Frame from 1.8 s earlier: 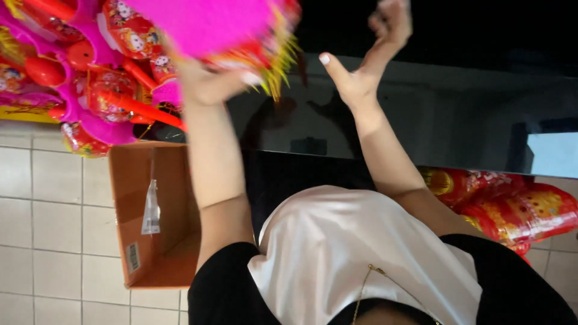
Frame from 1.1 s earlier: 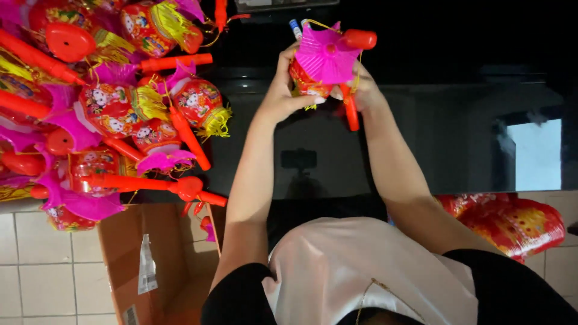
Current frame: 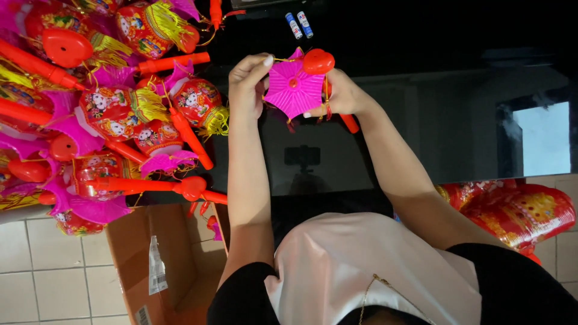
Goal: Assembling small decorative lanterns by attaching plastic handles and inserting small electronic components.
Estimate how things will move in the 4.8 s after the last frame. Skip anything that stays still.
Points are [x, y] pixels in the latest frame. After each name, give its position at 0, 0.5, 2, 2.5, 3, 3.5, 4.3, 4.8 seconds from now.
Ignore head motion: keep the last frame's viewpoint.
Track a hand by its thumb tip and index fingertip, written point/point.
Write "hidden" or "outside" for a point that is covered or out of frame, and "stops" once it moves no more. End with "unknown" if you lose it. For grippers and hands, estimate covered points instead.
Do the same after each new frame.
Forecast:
red toy lantern with pink roof and yellow tassel: [295, 88] [304, 72] [292, 58] [285, 54] [311, 74] [319, 68] [334, 51] [322, 65]
red plastic lantern handle tube: [348, 120] [343, 114] [335, 62] [338, 62] [340, 66] [351, 57] [367, 53] [353, 56]
left hand: [272, 62]/[270, 63] [252, 55]/[253, 61] [284, 70]/[295, 56] [269, 61]/[291, 57] [291, 69]/[310, 66] [330, 104]/[324, 86] [299, 82]/[279, 37] [332, 96]/[319, 67]
right hand: [303, 116]/[297, 80] [310, 101]/[308, 56] [337, 51]/[333, 49] [340, 49]/[323, 41] [328, 75]/[325, 70] [335, 73]/[333, 49] [348, 61]/[356, 29] [334, 72]/[340, 35]

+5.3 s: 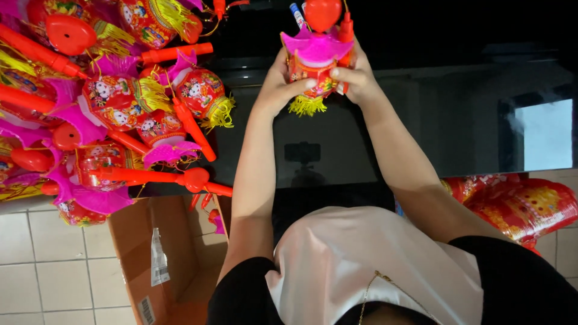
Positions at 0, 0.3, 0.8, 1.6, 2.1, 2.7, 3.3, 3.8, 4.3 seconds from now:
red toy lantern with pink roof and yellow tassel: [313, 70] [297, 60] [292, 60] [308, 71] [313, 83] [334, 133] [333, 157] [277, 104] [260, 101]
red plastic lantern handle tube: [345, 56] [357, 47] [356, 43] [342, 70] [343, 77] [376, 116] [367, 125] [346, 87] [352, 90]
left hand: [314, 81]/[305, 41] [290, 64]/[290, 42] [280, 60]/[282, 41] [297, 77]/[307, 54] [305, 86]/[315, 84] [330, 157]/[324, 107] [327, 178]/[328, 160] [294, 112]/[261, 104] [362, 125]/[346, 115]
right hand: [333, 69]/[327, 31] [370, 26]/[343, 20] [367, 30]/[343, 43] [350, 47]/[336, 59] [347, 59]/[336, 65] [357, 128]/[358, 111] [367, 144]/[370, 137] [347, 68]/[333, 74] [348, 81]/[334, 81]

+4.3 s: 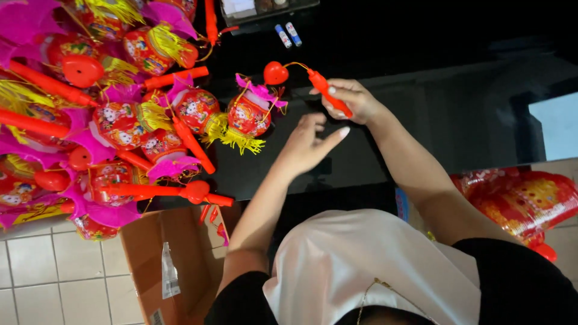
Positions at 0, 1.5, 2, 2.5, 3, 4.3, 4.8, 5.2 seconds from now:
red plastic lantern handle tube: [334, 97] [325, 81] [324, 83] [318, 87] [318, 87] [291, 83] [295, 90] [299, 96]
blue and white AA battery: [294, 34] [294, 34] [294, 34] [294, 34] [294, 34] hidden [318, 40] [317, 49]
left hand: [342, 129]/[329, 121] [291, 77]/[292, 67] [291, 77]/[291, 67] [292, 77]/[293, 68] [291, 74]/[291, 71] [284, 67]/[277, 73] [295, 74]/[283, 76] [306, 84]/[290, 81]
right hand: [330, 89]/[317, 91] [328, 86]/[332, 77] [328, 88]/[326, 81] [328, 86]/[324, 90] [323, 89]/[321, 89] [280, 41]/[285, 32] [316, 46]/[319, 29] [312, 57]/[317, 33]

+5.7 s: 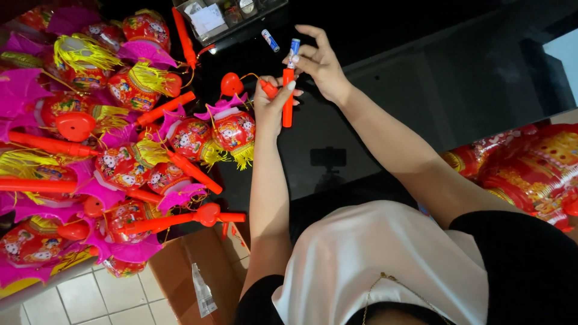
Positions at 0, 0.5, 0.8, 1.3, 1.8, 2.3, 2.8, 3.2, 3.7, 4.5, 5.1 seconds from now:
red plastic lantern handle tube: [288, 97] [286, 96] [291, 100] [286, 97] [277, 88] [278, 87] [291, 91] [290, 92] [283, 76] [291, 77] [299, 75]
blue and white AA battery: [294, 52] [300, 60] [304, 66] hidden hidden hidden hidden hidden hidden hidden hidden
blue and white AA battery: [270, 41] [270, 41] [270, 41] [270, 41] [270, 41] [281, 44] [291, 47] [277, 67] hidden hidden hidden
left hand: [292, 85]/[276, 86] [290, 84]/[274, 87] [300, 91]/[282, 91] [291, 85]/[275, 87] [277, 79]/[264, 83] [280, 77]/[266, 82] [296, 83]/[276, 83] [293, 82]/[275, 84] [262, 71]/[266, 73] [265, 61]/[268, 57] [281, 63]/[275, 46]
right hand: [292, 59]/[295, 33] [294, 63]/[292, 60] [297, 69]/[297, 69] [291, 65]/[284, 65] [273, 52]/[280, 24] [285, 39]/[286, 29] [298, 44]/[304, 36] [291, 59]/[290, 57] [296, 91]/[286, 68] [292, 82]/[286, 71] [304, 68]/[297, 69]

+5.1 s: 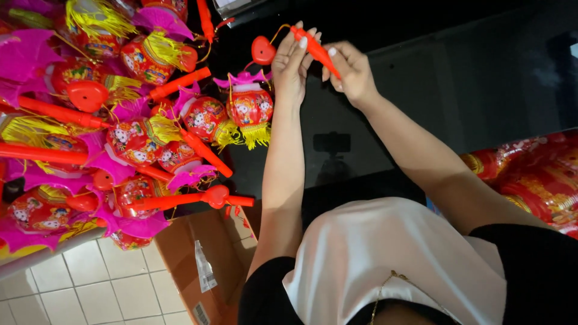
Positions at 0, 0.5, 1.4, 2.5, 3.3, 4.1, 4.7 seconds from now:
red toy lantern with pink roof and yellow tassel: [249, 106] [249, 106] [249, 106] [249, 106] [249, 106] [268, 89] [275, 83]
red plastic lantern handle tube: [322, 57] [324, 64] [324, 69] [322, 62] [322, 65] [339, 46] [340, 62]
left hand: [304, 43]/[300, 23] [304, 43]/[303, 26] [306, 51]/[310, 38] [310, 48]/[317, 34] [310, 50]/[321, 33] [268, 68]/[232, 48] [264, 72]/[256, 64]
right hand: [330, 50]/[322, 50] [327, 52]/[322, 65] [327, 52]/[319, 65] [318, 60]/[324, 75] [321, 55]/[320, 75] [341, 33]/[333, 56] [332, 45]/[322, 55]

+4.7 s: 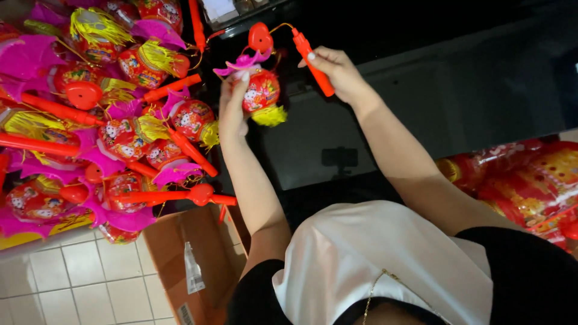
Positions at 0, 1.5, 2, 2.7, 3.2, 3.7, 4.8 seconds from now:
red toy lantern with pink roof and yellow tassel: [256, 88] [286, 75] [292, 130] [280, 110] [250, 113] [242, 116] [242, 116]
red plastic lantern handle tube: [317, 70] [313, 71] [319, 106] [331, 112] [325, 103] [326, 102] [320, 102]
left hand: [247, 78]/[242, 72] [294, 93]/[266, 65] [284, 139]/[276, 118] [263, 110]/[274, 102] [242, 105]/[232, 110] [315, 91]/[305, 89] [305, 83]/[309, 71]
right hand: [309, 55]/[301, 64] [308, 77]/[304, 59] [326, 129]/[315, 115] [324, 91]/[312, 99] [317, 89]/[305, 88] [321, 85]/[311, 90] [314, 92]/[309, 104]

